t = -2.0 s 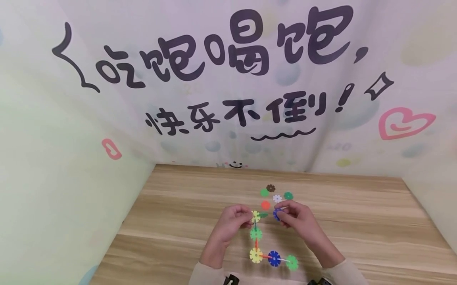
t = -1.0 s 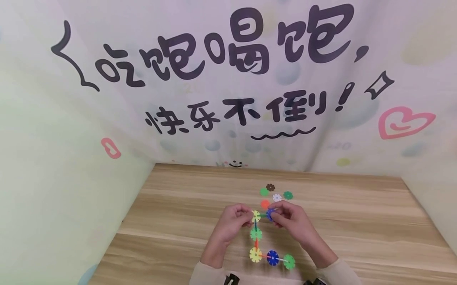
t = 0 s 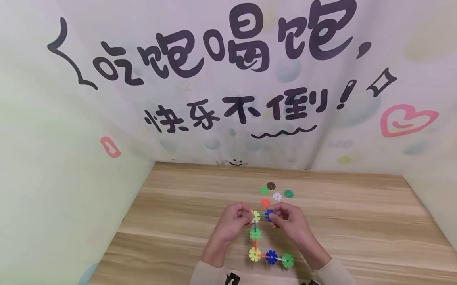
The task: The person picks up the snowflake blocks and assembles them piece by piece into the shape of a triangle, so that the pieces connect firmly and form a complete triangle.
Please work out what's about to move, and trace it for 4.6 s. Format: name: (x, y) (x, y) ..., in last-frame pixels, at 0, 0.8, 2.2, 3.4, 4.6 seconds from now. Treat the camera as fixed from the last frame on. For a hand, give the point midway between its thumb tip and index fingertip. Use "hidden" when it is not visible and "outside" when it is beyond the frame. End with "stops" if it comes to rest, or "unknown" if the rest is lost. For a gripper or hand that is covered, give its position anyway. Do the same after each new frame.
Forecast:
multicolored snowflake block assembly: (256, 234) (248, 230) stops
orange snowflake block: (266, 203) (266, 203) (266, 202) (273, 212) (275, 211)
right hand: (268, 213) (275, 198) (265, 202) (272, 210) (275, 211)

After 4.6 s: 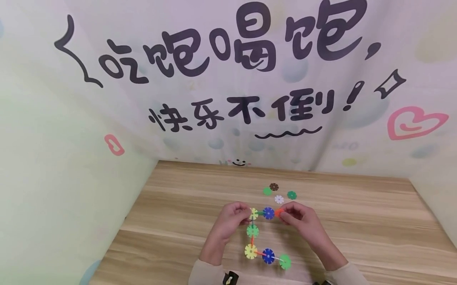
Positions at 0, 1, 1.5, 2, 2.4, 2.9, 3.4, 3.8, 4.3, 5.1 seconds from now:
orange snowflake block: (279, 213) (278, 213) (279, 215) (277, 213) (276, 211) (272, 206) stops
right hand: (278, 212) (279, 212) (279, 212) (278, 211) (276, 207) (286, 195) (282, 194) (278, 198) (278, 198) (281, 202)

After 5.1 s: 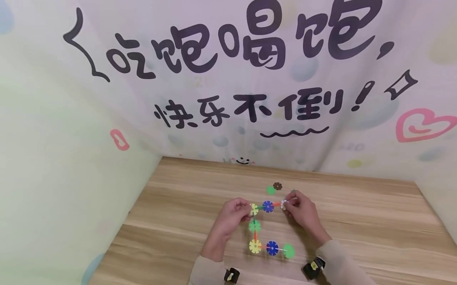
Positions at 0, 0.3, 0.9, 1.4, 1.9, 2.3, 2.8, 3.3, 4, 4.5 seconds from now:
multicolored snowflake block assembly: (255, 226) (255, 227) (256, 227) (256, 228) (259, 228) (260, 229) (260, 231) (273, 234) (278, 246) (276, 256)
blue snowflake block: (268, 207) (269, 207) (270, 209) (270, 209) (272, 210) (273, 210) (274, 212) (278, 211) (275, 221) (266, 231)
orange snowflake block: (276, 205) (278, 205) (279, 207) (279, 208) (281, 209) (281, 210) (282, 211) (285, 207) (279, 214) (268, 223)
white snowflake block: (284, 204) (287, 206) (289, 206) (287, 207) (289, 208) (289, 209) (290, 210) (292, 203) (284, 208) (270, 216)
left hand: (251, 207) (252, 207) (253, 208) (253, 208) (255, 209) (256, 210) (257, 210) (263, 218) (260, 215) (265, 212)
right hand: (285, 201) (288, 203) (289, 202) (286, 203) (288, 205) (288, 206) (289, 207) (294, 201) (286, 204) (272, 211)

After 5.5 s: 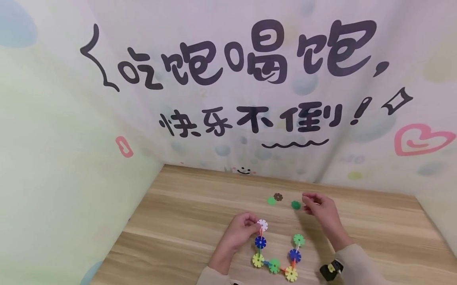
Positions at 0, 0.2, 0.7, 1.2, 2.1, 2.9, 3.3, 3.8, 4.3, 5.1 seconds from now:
dark green snowflake block: (296, 205) (296, 205) (296, 205) (294, 206) (297, 208) (281, 208) (272, 213) (268, 215) (267, 215) (267, 219)
right hand: (302, 196) (305, 200) (297, 203) (297, 205) (296, 208) (279, 206) (271, 210) (268, 212) (266, 212) (266, 215)

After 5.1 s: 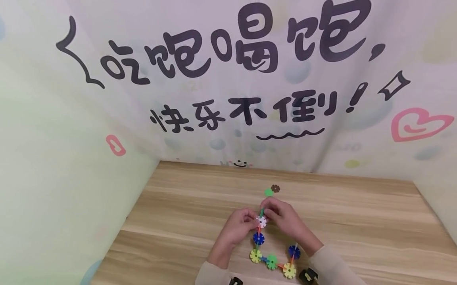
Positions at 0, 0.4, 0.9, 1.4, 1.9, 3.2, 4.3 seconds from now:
multicolored snowflake block assembly: (271, 262) (269, 262) (266, 264) (266, 259) stops
light green snowflake block: (269, 192) (269, 192) (269, 192) (269, 192) (269, 192) (270, 195) (260, 201)
right hand: (262, 209) (262, 210) (261, 212) (266, 203) (276, 187) (270, 194) (260, 198)

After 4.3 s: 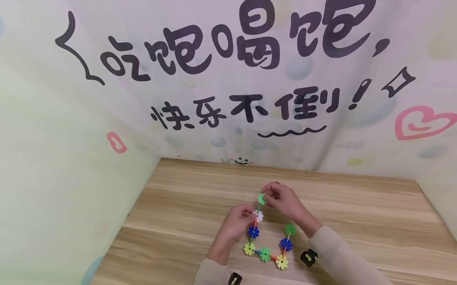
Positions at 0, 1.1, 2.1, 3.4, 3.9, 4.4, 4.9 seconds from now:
multicolored snowflake block assembly: (265, 254) (261, 258) (265, 244) (266, 245) (265, 245) (264, 245) (259, 249)
orange snowflake block: (256, 223) (254, 225) (250, 216) (253, 217) (254, 218) hidden hidden
white snowflake block: (258, 216) (257, 218) (251, 209) (253, 210) (255, 210) (253, 208) (246, 211)
dark green snowflake block: (259, 207) (259, 211) (250, 201) (253, 202) (256, 204) (255, 205) (248, 206)
light green snowflake block: (261, 199) (261, 204) (250, 194) (254, 195) (257, 198) (257, 198) (250, 199)
left hand: (256, 215) (254, 215) (248, 207) (249, 207) (252, 204) (271, 214) (275, 216)
right hand: (261, 196) (261, 202) (297, 203) (291, 217) (291, 216) (289, 217) (283, 219)

